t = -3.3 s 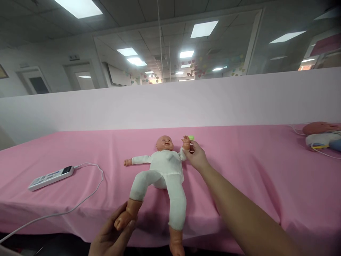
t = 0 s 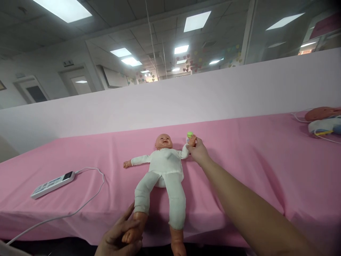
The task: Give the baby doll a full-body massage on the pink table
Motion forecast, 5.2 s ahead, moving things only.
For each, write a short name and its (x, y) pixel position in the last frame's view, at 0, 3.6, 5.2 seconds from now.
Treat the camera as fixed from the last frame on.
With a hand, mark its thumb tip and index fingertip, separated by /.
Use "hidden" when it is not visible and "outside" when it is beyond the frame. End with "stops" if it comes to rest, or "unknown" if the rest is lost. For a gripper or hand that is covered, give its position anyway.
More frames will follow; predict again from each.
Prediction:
left hand: (139, 238)/(138, 221) (153, 208)/(151, 194) (149, 205)/(147, 193)

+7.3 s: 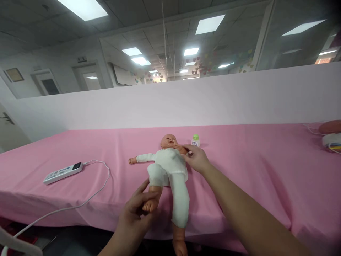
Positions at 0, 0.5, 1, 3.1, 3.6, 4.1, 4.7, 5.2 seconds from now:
baby doll in white clothes: (170, 169) (169, 170) (169, 170) (168, 171) (163, 169) stops
right hand: (181, 155)/(179, 147) (204, 151)/(210, 146) (203, 152)/(206, 150) unknown

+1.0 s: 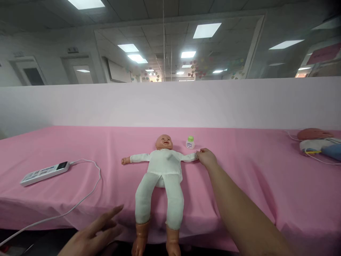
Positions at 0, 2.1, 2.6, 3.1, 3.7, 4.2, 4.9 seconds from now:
left hand: (114, 237)/(124, 229) (143, 145)/(143, 147) (148, 148)/(147, 144) (158, 160)/(163, 152) (139, 147)/(140, 148) (150, 151)/(150, 146) (153, 154)/(155, 149)

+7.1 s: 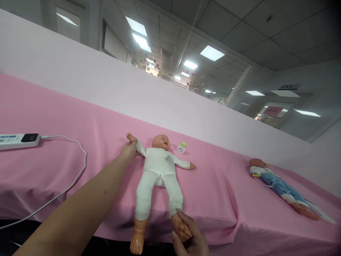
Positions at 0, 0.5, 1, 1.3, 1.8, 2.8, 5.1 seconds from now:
baby doll in white clothes: (159, 169) (159, 169) (158, 168) (159, 170) (161, 170) (160, 170) (169, 168)
left hand: (136, 137)/(138, 143) (152, 148)/(150, 148) (154, 154)/(154, 148) (143, 142)/(142, 147) (140, 141)/(139, 145) (149, 148)/(147, 148) unknown
right hand: (173, 233)/(178, 212) (181, 197)/(186, 182) (173, 181)/(178, 169) (182, 213)/(185, 195) (175, 242)/(178, 219) (181, 204)/(185, 187) (177, 231)/(180, 204)

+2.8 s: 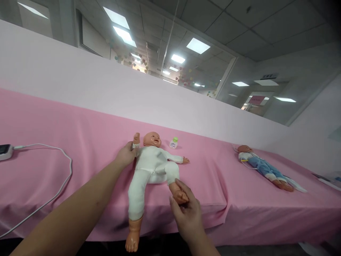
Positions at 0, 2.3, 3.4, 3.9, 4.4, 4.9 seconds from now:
baby doll in white clothes: (151, 168) (158, 165) (153, 165) stops
right hand: (172, 198)/(176, 181) (170, 224)/(172, 198) (170, 209)/(174, 187) (165, 238)/(170, 208) (163, 243)/(166, 201) (173, 235)/(170, 205)

